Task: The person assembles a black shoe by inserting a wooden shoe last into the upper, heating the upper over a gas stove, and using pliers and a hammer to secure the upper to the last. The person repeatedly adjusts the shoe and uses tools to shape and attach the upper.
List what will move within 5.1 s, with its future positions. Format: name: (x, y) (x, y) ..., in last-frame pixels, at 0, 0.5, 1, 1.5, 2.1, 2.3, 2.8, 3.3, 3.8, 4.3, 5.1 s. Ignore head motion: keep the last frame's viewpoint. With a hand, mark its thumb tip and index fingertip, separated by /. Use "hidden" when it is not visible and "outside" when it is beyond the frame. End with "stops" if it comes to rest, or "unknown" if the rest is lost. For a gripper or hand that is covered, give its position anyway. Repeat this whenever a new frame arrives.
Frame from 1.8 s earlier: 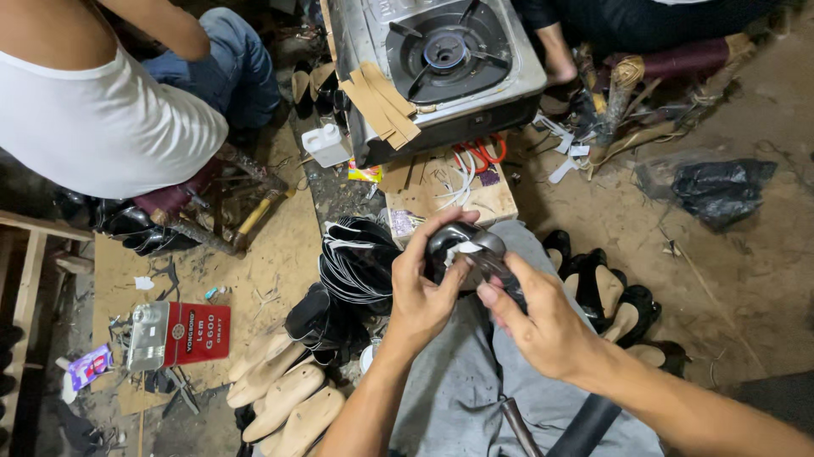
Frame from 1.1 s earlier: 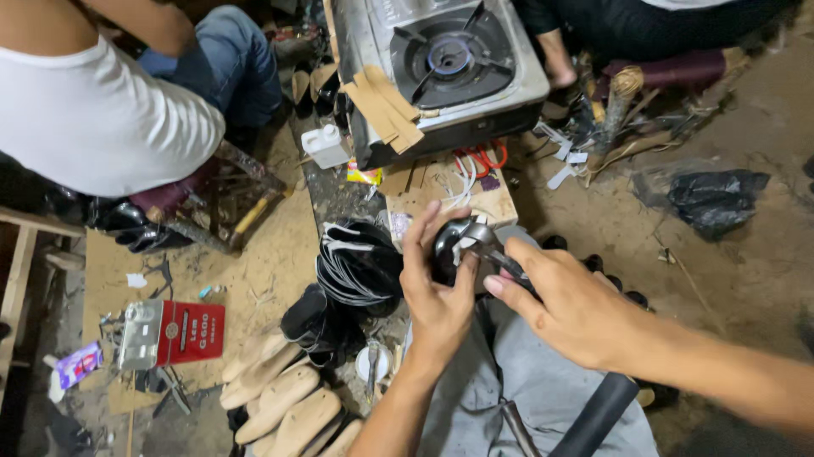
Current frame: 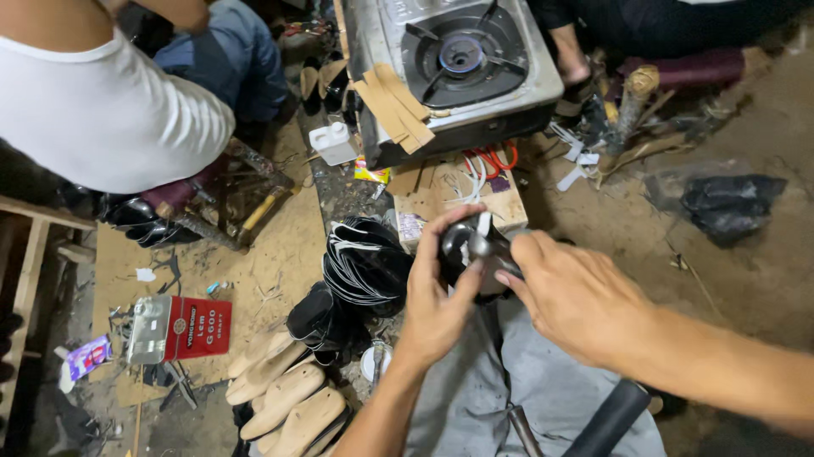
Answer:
black shoe on wooden last: (466, 254) (472, 265) (479, 276) (473, 277) (487, 288) (476, 280) (471, 281) (476, 276) (473, 280) (477, 282) (483, 288)
metal pincer pliers: (499, 254) (500, 275) (521, 243) (535, 323) (512, 282) (502, 273) (492, 282) (494, 275) (520, 252) (514, 248) (525, 314)
left hand: (477, 257)/(468, 209) (460, 241)/(459, 191) (473, 270)/(465, 208) (470, 267)/(458, 206) (474, 288)/(447, 213) (464, 279)/(435, 206) (453, 274)/(433, 202) (462, 261)/(452, 191) (465, 273)/(456, 205) (468, 277)/(456, 210) (470, 294)/(455, 221)
right hand: (512, 282)/(528, 263) (547, 318)/(533, 294) (497, 264)/(508, 230) (536, 345)/(522, 338) (530, 325)/(539, 300) (520, 309)/(531, 288) (504, 305)/(521, 290) (542, 315)/(532, 296) (480, 278)/(499, 254) (489, 269)/(508, 257) (524, 351)/(504, 333)

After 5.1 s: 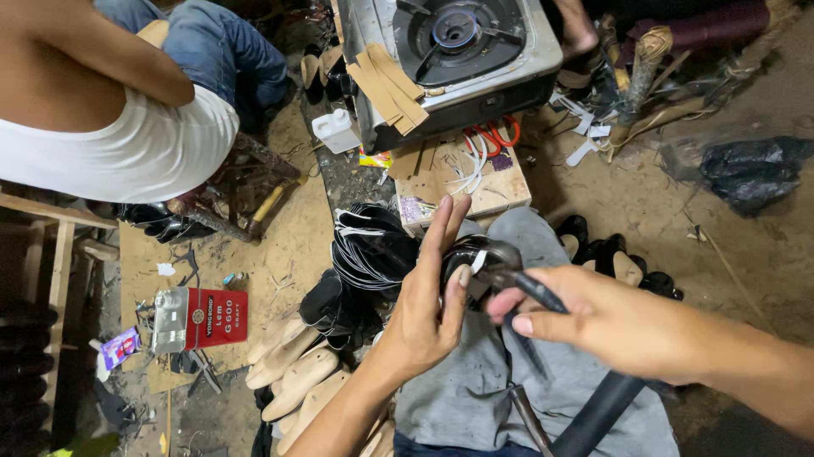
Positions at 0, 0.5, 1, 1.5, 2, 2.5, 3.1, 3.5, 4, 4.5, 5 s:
black shoe on wooden last: (473, 264) (467, 260) (469, 269) (462, 268) (453, 275) (462, 275) (468, 275) (463, 275) (446, 282) (463, 275) (464, 279)
metal pincer pliers: (521, 289) (486, 282) (492, 280) (490, 326) (485, 260) (512, 323) (486, 308) (472, 309) (477, 276) (508, 343) (479, 318)
left hand: (462, 271)/(442, 196) (450, 262)/(423, 189) (450, 275)/(430, 200) (433, 269)/(412, 198) (444, 289)/(426, 218) (439, 281)/(423, 215) (443, 294)/(413, 223) (428, 283)/(417, 220) (443, 292)/(432, 230) (442, 290)/(432, 233) (441, 297)/(427, 236)
right hand: (521, 326)/(501, 310) (504, 301)/(511, 272) (516, 317)/(521, 293) (506, 349)/(513, 334) (466, 286)/(479, 264) (511, 351)/(491, 338) (501, 350)/(509, 324) (498, 345)/(503, 332) (461, 290)/(473, 274) (499, 364)/(481, 355) (486, 342)/(500, 323)

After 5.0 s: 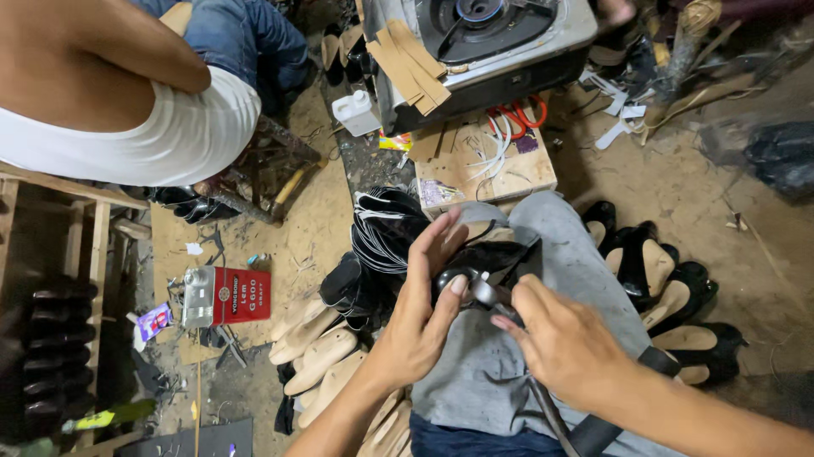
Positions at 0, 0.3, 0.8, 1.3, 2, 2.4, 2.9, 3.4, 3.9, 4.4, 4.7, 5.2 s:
black shoe on wooden last: (486, 261) (486, 260) (482, 267) (485, 264) (474, 269) (470, 263) (461, 258) (516, 293) (536, 292) (537, 310) (540, 310) (544, 309)
metal pincer pliers: (501, 302) (502, 296) (498, 305) (500, 320) (478, 325) (463, 328) (501, 423) (527, 430) stops
black-handled cobbler's hammer: (598, 429) (598, 429) (598, 429) (598, 429) (598, 429) (598, 429) (598, 429) (692, 450) (781, 314) (645, 275) (609, 293) (715, 381)
left hand: (462, 280)/(449, 217) (459, 283)/(453, 221) (459, 292)/(451, 230) (458, 302)/(441, 233) (450, 299)/(452, 254) (446, 295)/(447, 260) (432, 282)/(428, 237) (514, 227)/(529, 223) (510, 186)/(560, 222) (509, 193)/(551, 218) (513, 194)/(559, 224) (516, 192)/(562, 225)
right hand: (507, 327)/(522, 308) (523, 333)/(524, 316) (526, 337)/(517, 323) (501, 346)/(518, 331) (478, 336)/(493, 324) (462, 341)/(477, 327) (552, 424)/(538, 392) (695, 450)/(678, 427) (665, 326)/(656, 295) (566, 287)/(581, 265) (582, 305)/(597, 290) (625, 330)/(631, 325)

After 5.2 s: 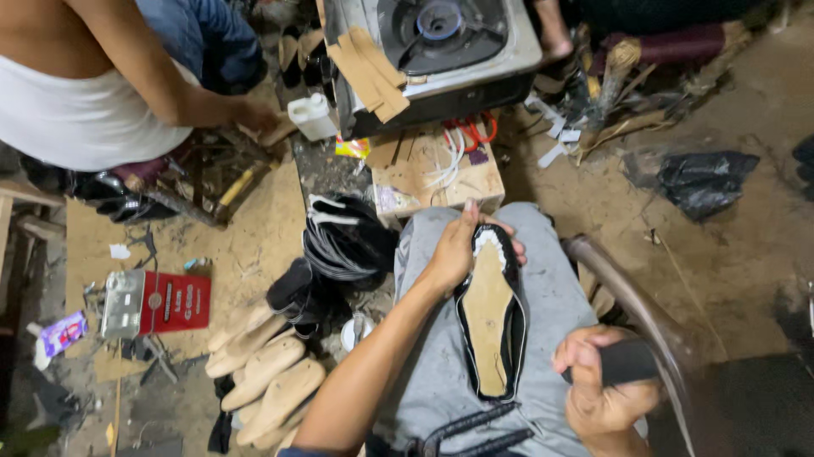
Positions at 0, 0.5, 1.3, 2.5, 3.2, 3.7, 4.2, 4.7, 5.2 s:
black shoe on wooden last: (491, 312) (490, 313) (489, 322) (477, 323) (480, 325) (482, 325) (481, 324) (483, 325) (488, 324)
black-handled cobbler's hammer: (633, 358) (561, 317) (539, 286) (575, 281) (626, 308) (619, 305) (594, 286) (582, 255) (726, 373)
left hand: (468, 200)/(509, 233) (466, 202)/(506, 233) (464, 208)/(503, 237) (442, 226)/(481, 249) (448, 225)/(482, 249) (451, 226)/(480, 247) (454, 226)/(483, 247) (456, 227)/(475, 247) (456, 215)/(507, 250)
right hand: (561, 330)/(567, 325) (539, 331)/(559, 327) (527, 306)/(543, 286) (576, 298)/(562, 318) (582, 323)/(569, 339) (581, 322)/(563, 339) (566, 312)/(555, 330) (558, 285)/(559, 305) (678, 361)/(661, 325)

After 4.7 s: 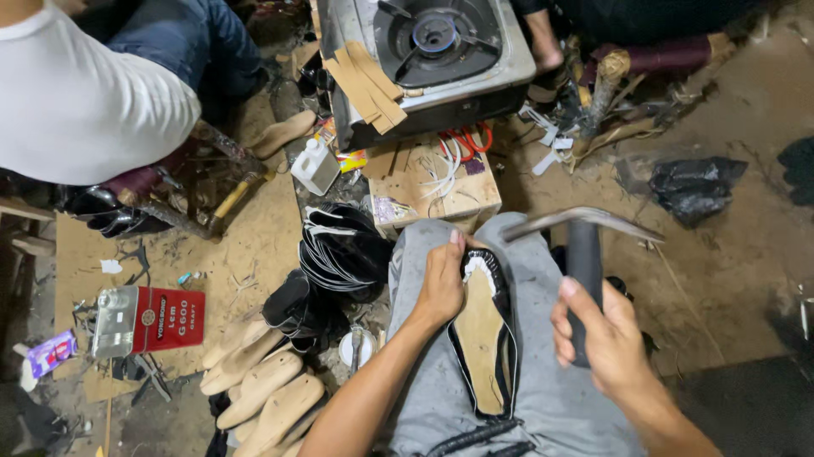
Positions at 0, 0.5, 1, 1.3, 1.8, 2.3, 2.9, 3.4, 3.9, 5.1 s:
black shoe on wooden last: (483, 334) (489, 333) (488, 336) (485, 344) (462, 268) (432, 265) (389, 275) (380, 275) (382, 273) (523, 336)
black-handled cobbler's hammer: (584, 264) (731, 381) (595, 330) (576, 339) (647, 311) (595, 279) (481, 235) (459, 238) (567, 220) (634, 447)
left hand: (455, 237)/(473, 256) (454, 224)/(505, 258) (446, 223)/(501, 252) (477, 280)/(480, 275) (486, 275)/(479, 225) (451, 266)/(436, 221) (386, 274)/(366, 234) (359, 272)/(339, 236) (347, 265)/(330, 234) (448, 253)/(468, 194)
right hand: (557, 293)/(558, 312) (680, 367)/(662, 331) (540, 330)/(553, 308) (545, 336)/(556, 330) (614, 333)/(628, 305) (544, 302)/(553, 275) (491, 252)/(493, 252) (464, 263)/(468, 262) (521, 255)/(506, 241) (534, 388)/(534, 346)

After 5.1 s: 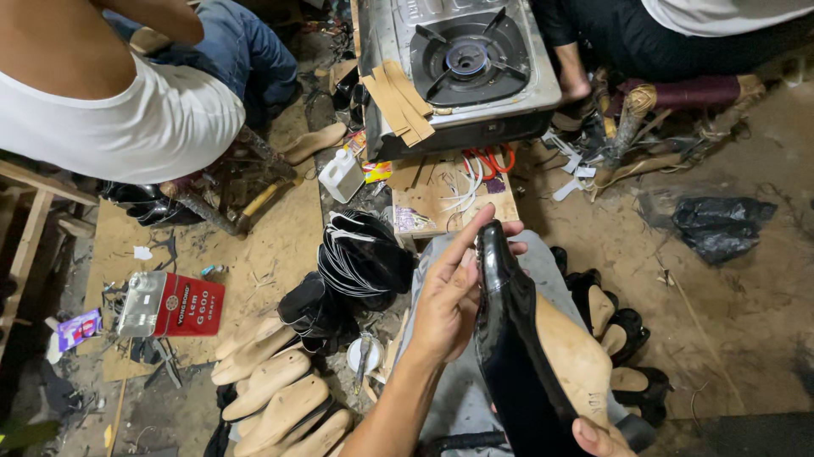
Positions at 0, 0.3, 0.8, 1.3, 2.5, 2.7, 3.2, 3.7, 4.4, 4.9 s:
black shoe on wooden last: (534, 349) (529, 348) (528, 355) (546, 367) (524, 320) (512, 307) (513, 339) (527, 379) (474, 369) (508, 343)
left hand: (469, 259)/(491, 208) (465, 268)/(492, 214) (472, 266)/(504, 243) (503, 280)/(521, 253) (466, 279)/(503, 256) (500, 338)/(501, 286) (492, 381)/(500, 317) (485, 397)/(505, 344) (452, 363)/(476, 341) (481, 375)/(495, 325)
right hand: (542, 405)/(545, 363) (554, 418)/(565, 376) (546, 415)/(564, 369) (555, 420)/(579, 370) (519, 407)/(566, 357) (506, 395)/(558, 331) (541, 371)/(537, 329) (537, 370)/(533, 333) (526, 414)/(537, 367) (547, 376)/(556, 350)

